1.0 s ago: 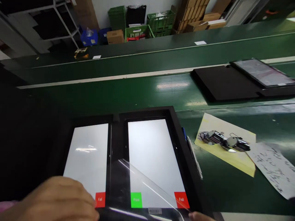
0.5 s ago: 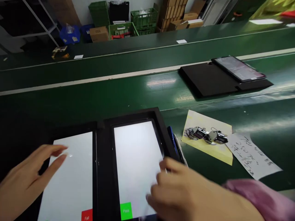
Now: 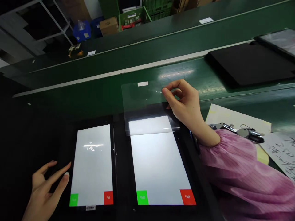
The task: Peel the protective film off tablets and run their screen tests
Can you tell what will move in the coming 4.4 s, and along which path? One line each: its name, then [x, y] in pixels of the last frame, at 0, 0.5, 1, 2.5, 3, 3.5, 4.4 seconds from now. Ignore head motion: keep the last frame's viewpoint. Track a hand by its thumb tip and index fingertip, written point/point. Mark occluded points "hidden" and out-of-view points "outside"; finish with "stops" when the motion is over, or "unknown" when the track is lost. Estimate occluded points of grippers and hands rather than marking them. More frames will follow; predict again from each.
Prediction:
clear protective film: [148, 109] [148, 115] [147, 117] [123, 140] stops
clear protective film: [92, 166] [92, 166] [92, 166] hidden hidden [102, 159] [93, 120]
left hand: [67, 176]/[70, 168] [107, 124]/[106, 123] [103, 125]/[101, 126] unknown

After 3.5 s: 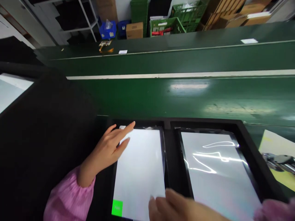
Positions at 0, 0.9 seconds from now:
clear protective film: [140, 175] [143, 125]
left hand: [126, 138]/[135, 127] [91, 173]/[97, 158]

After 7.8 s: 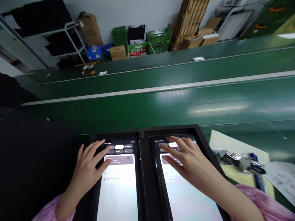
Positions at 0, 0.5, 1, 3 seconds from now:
clear protective film: [187, 187] [187, 187] [187, 187] [177, 139]
clear protective film: [118, 183] [118, 183] [118, 183] [118, 139]
black foam tray: [148, 181] [148, 181] [148, 181] [146, 142]
black tablet: [187, 187] [187, 187] [187, 187] [177, 139]
black tablet: [118, 183] [118, 183] [118, 183] [118, 139]
left hand: [107, 157]/[110, 148] [104, 159]/[107, 149] [93, 202]/[91, 179] [79, 169]/[73, 156]
right hand: [166, 154]/[161, 146] [172, 151]/[169, 142] [213, 162]/[201, 148] [217, 176]/[213, 162]

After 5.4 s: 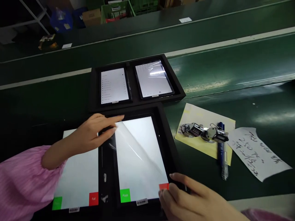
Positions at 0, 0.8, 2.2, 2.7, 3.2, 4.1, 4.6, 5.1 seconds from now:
clear protective film: [141, 160] [130, 109] hidden [139, 152] stops
clear protective film: [78, 172] [78, 172] hidden [38, 220] [82, 164] [82, 96] [77, 109] [75, 164]
left hand: [114, 129]/[122, 122] [89, 126]/[92, 123] unknown
right hand: [168, 193]/[157, 195] [146, 94]/[148, 95] unknown

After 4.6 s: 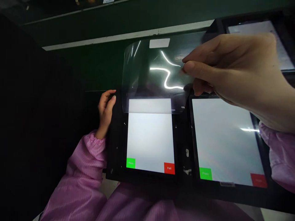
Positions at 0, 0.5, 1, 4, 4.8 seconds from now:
clear protective film: [157, 75] [151, 137] [152, 140] stops
left hand: [115, 97]/[114, 92] [114, 120]/[117, 109] [121, 174]/[129, 161] [165, 96]/[163, 98] [120, 174]/[125, 160]
right hand: [180, 66]/[186, 66] [187, 192]/[163, 164] [256, 198]/[236, 179] [222, 99]/[214, 85] [255, 204]/[236, 192]

